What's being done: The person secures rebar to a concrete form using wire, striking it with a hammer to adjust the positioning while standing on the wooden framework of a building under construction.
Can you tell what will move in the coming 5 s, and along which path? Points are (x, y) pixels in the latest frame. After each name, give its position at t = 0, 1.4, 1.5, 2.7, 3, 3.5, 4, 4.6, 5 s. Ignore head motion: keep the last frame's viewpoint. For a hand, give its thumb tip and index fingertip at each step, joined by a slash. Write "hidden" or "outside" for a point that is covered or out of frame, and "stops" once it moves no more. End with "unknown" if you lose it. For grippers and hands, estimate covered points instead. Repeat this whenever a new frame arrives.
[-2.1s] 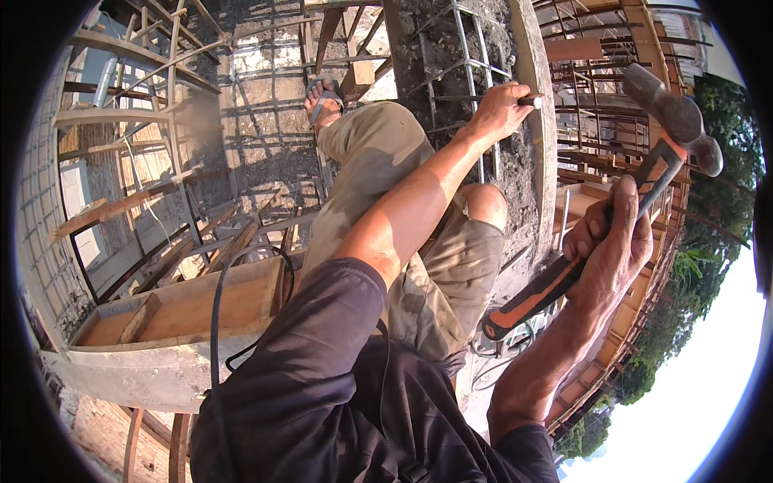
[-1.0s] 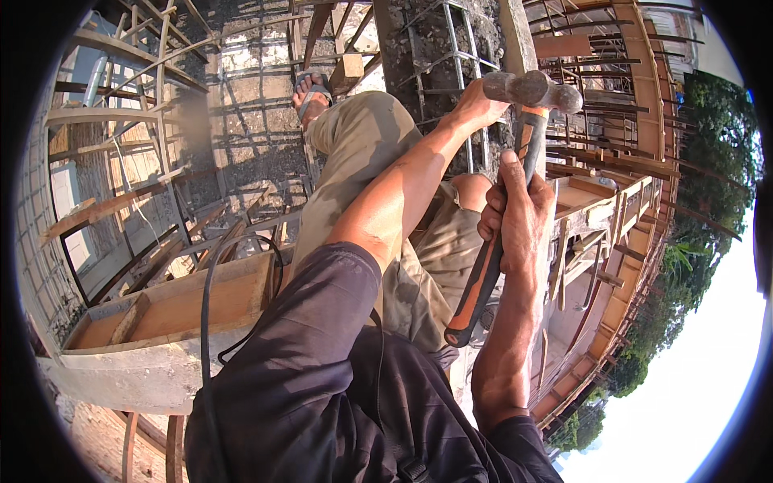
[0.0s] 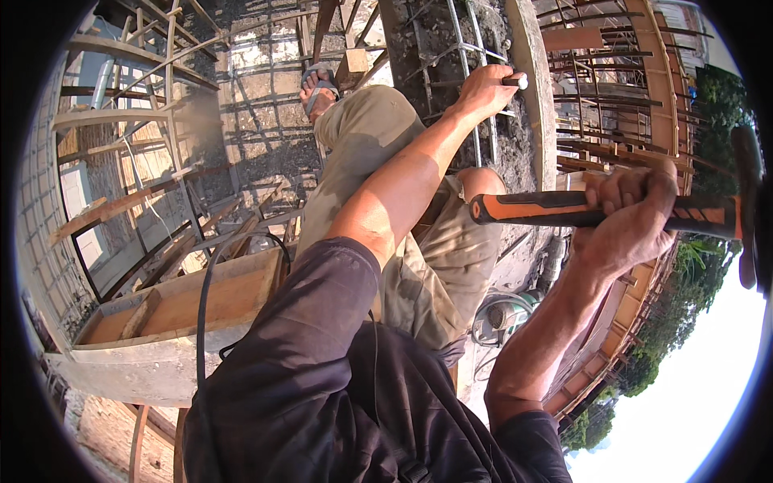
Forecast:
ball-peen hammer with orange and black handle: (640, 211) (545, 270) (542, 275) (403, 255) (404, 254) (418, 258) (590, 139) (583, 169) (564, 192)
steel chisel: (495, 87) (484, 64) (483, 66) (398, 43) (409, 43) (408, 42) (426, 53) (416, 36) (404, 38)
left hand: (519, 85)/(511, 81) (511, 59)/(494, 74) (512, 62)/(494, 76) outside/(375, 27) outside/(390, 25) (416, 2)/(407, 32) (447, 14)/(436, 43) (435, 2)/(427, 27) (420, 0)/(414, 30)
right hand: (652, 156)/(632, 189) (532, 256)/(531, 275) (529, 260)/(528, 279) (391, 263)/(395, 268) (392, 259)/(397, 270) (400, 258)/(406, 272) (559, 117)/(564, 143) (561, 144)/(564, 168) (544, 167)/(543, 187)

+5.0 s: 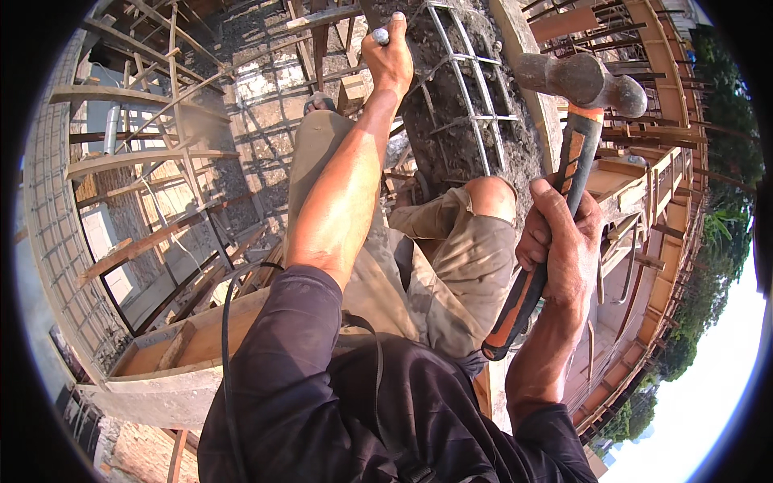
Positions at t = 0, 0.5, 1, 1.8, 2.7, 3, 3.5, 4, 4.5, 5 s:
ball-peen hammer with orange and black handle: (563, 203) (540, 211) (531, 228) (537, 171) (567, 134) (497, 155) (511, 153) (596, 132) (662, 170) (688, 185)
steel chisel: (391, 60) (376, 55) (411, 76) (447, 89) (458, 78) (449, 85) (456, 84) stops
left hand: (399, 20)/(400, 50) (379, 14)/(382, 37) (414, 35)/(412, 66) (461, 58)/(458, 86) (474, 60)/(471, 69) (472, 62)/(469, 67) (471, 66)/(467, 74) stops
right hand: (539, 180)/(541, 200) (515, 194)/(505, 201) (506, 217)/(509, 233) (502, 164)/(507, 180) (529, 121)/(542, 154) (481, 135)/(485, 163) (500, 127)/(505, 154) (566, 90)/(567, 129) (645, 68)/(643, 124) (663, 77)/(661, 135)

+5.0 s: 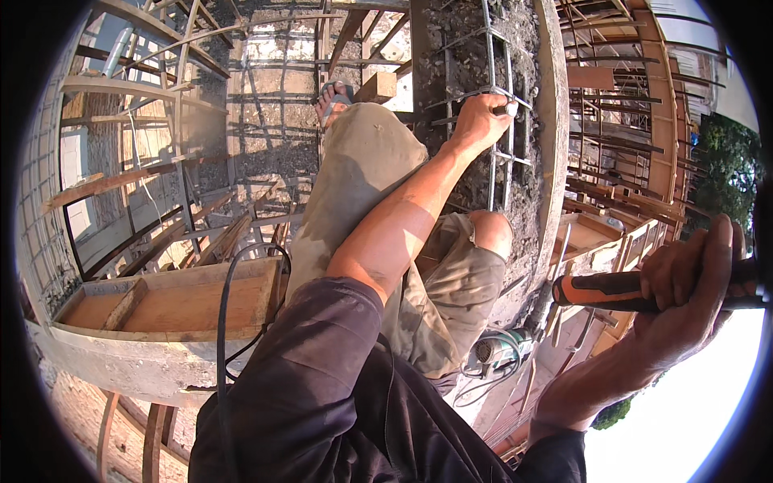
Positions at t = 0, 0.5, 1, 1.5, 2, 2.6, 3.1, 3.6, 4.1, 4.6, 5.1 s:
ball-peen hammer with orange and black handle: (688, 287) (607, 224) (573, 265) (631, 224) (696, 263) (681, 260) (684, 277) (577, 279) (565, 317) (544, 342) (545, 326)
steel chisel: (494, 114) (493, 115) (506, 134) (506, 119) (496, 113) (497, 113) (495, 111) (499, 150) (497, 149) (408, 72) (486, 132)
left hand: (515, 109)/(507, 109) (513, 116)/(502, 107) (522, 133)/(518, 133) (522, 118)/(517, 114) (518, 112)/(506, 105) (517, 113)/(506, 104) (517, 114)/(504, 106) (520, 138)/(508, 145) (521, 142)/(506, 151) (413, 32)/(404, 38) (514, 120)/(498, 130)
right hand: (700, 210)/(681, 247) (574, 205)/(576, 227) (557, 248)/(556, 266) (599, 189)/(598, 217) (737, 225)/(706, 259) (659, 186)/(641, 217) (695, 211)/(678, 250) (560, 259)/(561, 279) (557, 297)/(560, 316) (536, 331)/(533, 343) (536, 316)/(528, 327)

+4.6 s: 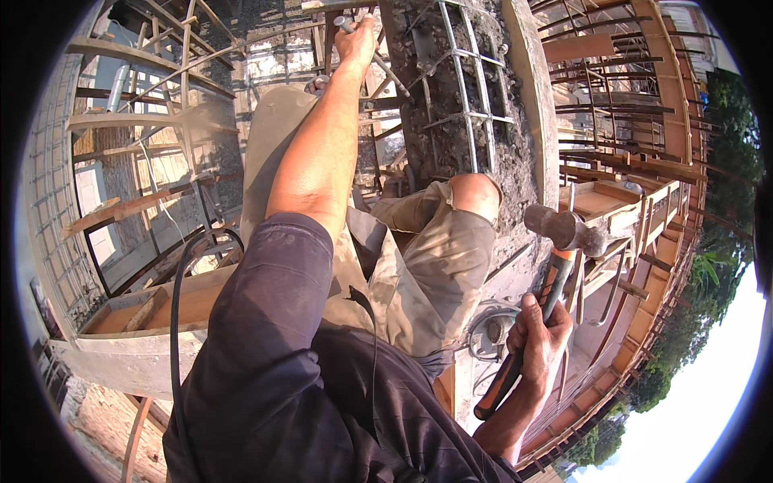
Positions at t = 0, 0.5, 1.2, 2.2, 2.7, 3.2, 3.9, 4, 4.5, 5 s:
ball-peen hammer with orange and black handle: (542, 308) (535, 287) (656, 162) (575, 276) (538, 312) (520, 235) (614, 174) (660, 196) (658, 199) (591, 151)
steel chisel: (372, 56) (452, 94) (473, 86) (389, 49) (396, 60) (437, 81) (476, 77) (476, 80) (472, 72) (464, 69)
left hand: (367, 17)/(362, 26) (477, 75)/(465, 89) (489, 83)/(483, 81) (404, 15)/(394, 27) (414, 11)/(412, 41) (456, 52)/(449, 80) (497, 74)/(487, 74) (497, 77)/(487, 74) (495, 79)/(483, 64) (490, 89)/(478, 75)
right hand: (530, 295)/(530, 311) (520, 273)/(516, 290) (599, 113)/(607, 154) (555, 267)/(555, 281) (523, 303)/(521, 316) (495, 223)/(500, 244) (604, 116)/(598, 165) (680, 107)/(658, 158) (644, 80)/(646, 147) (548, 124)/(557, 153)

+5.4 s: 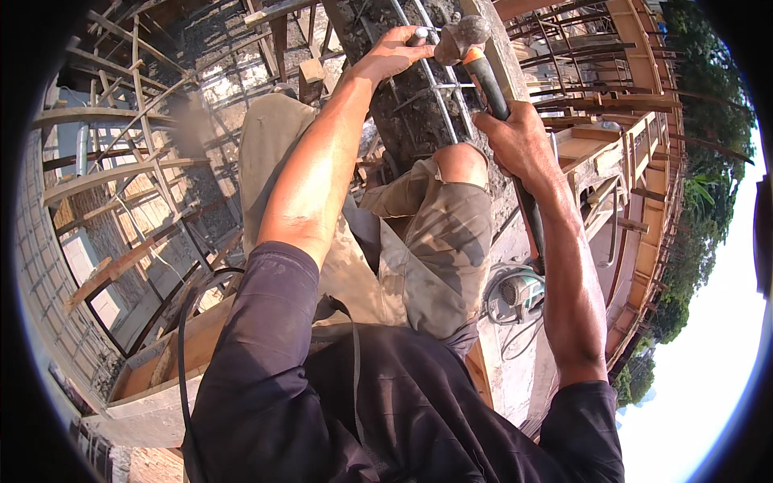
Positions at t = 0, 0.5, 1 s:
ball-peen hammer with orange and black handle: (502, 118) (503, 109) (536, 246)
steel chisel: (411, 43) (404, 49) (385, 114)
left hand: (436, 51)/(427, 46) (435, 59)/(413, 56) (410, 110)/(393, 123)
right hand: (480, 115)/(492, 127) (483, 105)/(497, 113) (517, 241)/(522, 256)

